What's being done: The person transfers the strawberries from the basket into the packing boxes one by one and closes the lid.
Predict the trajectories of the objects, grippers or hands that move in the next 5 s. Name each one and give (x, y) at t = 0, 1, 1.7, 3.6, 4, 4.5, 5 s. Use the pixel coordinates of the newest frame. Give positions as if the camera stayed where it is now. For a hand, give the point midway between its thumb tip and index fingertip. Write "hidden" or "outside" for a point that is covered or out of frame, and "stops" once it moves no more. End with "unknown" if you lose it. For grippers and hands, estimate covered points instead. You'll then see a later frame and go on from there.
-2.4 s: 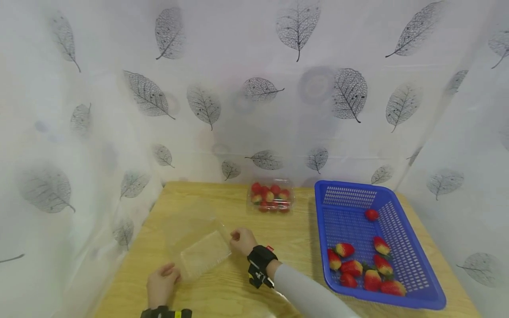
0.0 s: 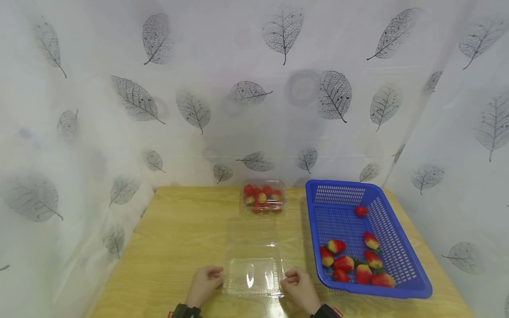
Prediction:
open clear plastic clamshell box: (253, 256) (264, 253) stops
large strawberry with green leaves: (371, 240) (371, 240) (371, 240) hidden (346, 194) (274, 204) (244, 260)
left hand: (221, 276) (235, 272) stops
right hand: (282, 282) (295, 278) (293, 280) (364, 235) (342, 194) (265, 206) (239, 264)

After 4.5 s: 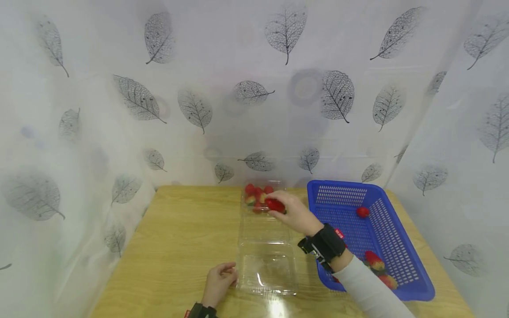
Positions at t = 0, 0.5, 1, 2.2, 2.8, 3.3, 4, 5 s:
large strawberry with green leaves: (275, 205) (245, 260) (250, 263) (268, 275) stops
small red strawberry: (363, 212) (363, 212) (363, 212) (363, 212) hidden hidden (356, 198) (259, 236)
right hand: (267, 206) (240, 265) (248, 269) (290, 196) (355, 192) (356, 212) (355, 197) (254, 239)

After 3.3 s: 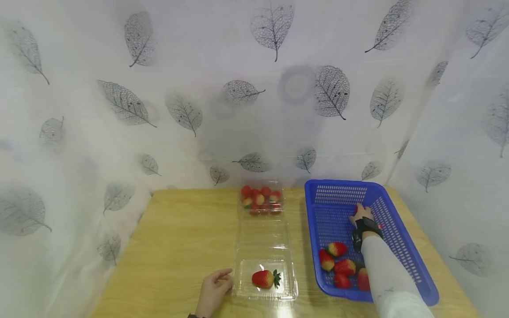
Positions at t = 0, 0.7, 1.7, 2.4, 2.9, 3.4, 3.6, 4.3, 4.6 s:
small red strawberry: hidden (355, 198) (252, 243) (249, 271) (247, 273) stops
right hand: (356, 212) (354, 197) (248, 245) (246, 277) (243, 269) (283, 194) (310, 192) (329, 234) (328, 243)

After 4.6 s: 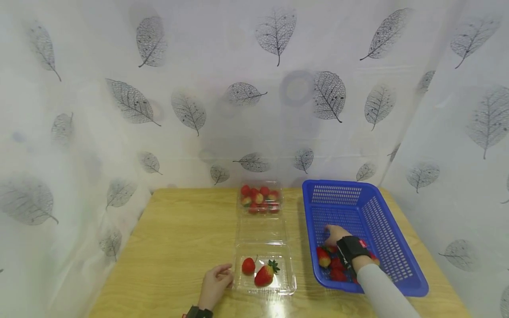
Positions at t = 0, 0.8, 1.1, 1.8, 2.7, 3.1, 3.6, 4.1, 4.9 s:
red and yellow strawberry: (332, 246) (332, 241) (329, 203) (265, 220) (256, 269) (258, 269) stops
right hand: (325, 240) (328, 238) (325, 203) (260, 220) (254, 273) (254, 274) (245, 242) (291, 189) (316, 235)

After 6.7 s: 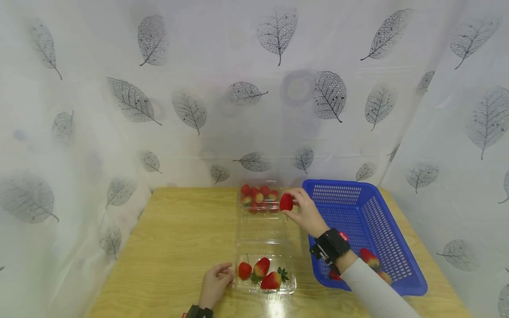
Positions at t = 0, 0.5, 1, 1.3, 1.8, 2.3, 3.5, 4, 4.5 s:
red and yellow strawberry: (287, 202) (256, 240) (252, 257) (252, 262) stops
red and yellow strawberry: (370, 258) (370, 258) (370, 258) (370, 258) (370, 258) (370, 258) (370, 258) (366, 249) (362, 241)
right hand: (283, 203) (251, 241) (249, 261) (250, 265) (251, 266) (266, 208) unknown

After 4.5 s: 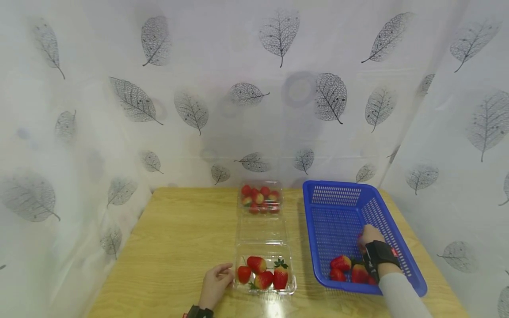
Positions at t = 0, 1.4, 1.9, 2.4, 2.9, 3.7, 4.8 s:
red and yellow strawberry: (362, 242) (261, 243) (263, 261) stops
right hand: (363, 240) (254, 245) (260, 265) (260, 268) (254, 252) (311, 207) (333, 266)

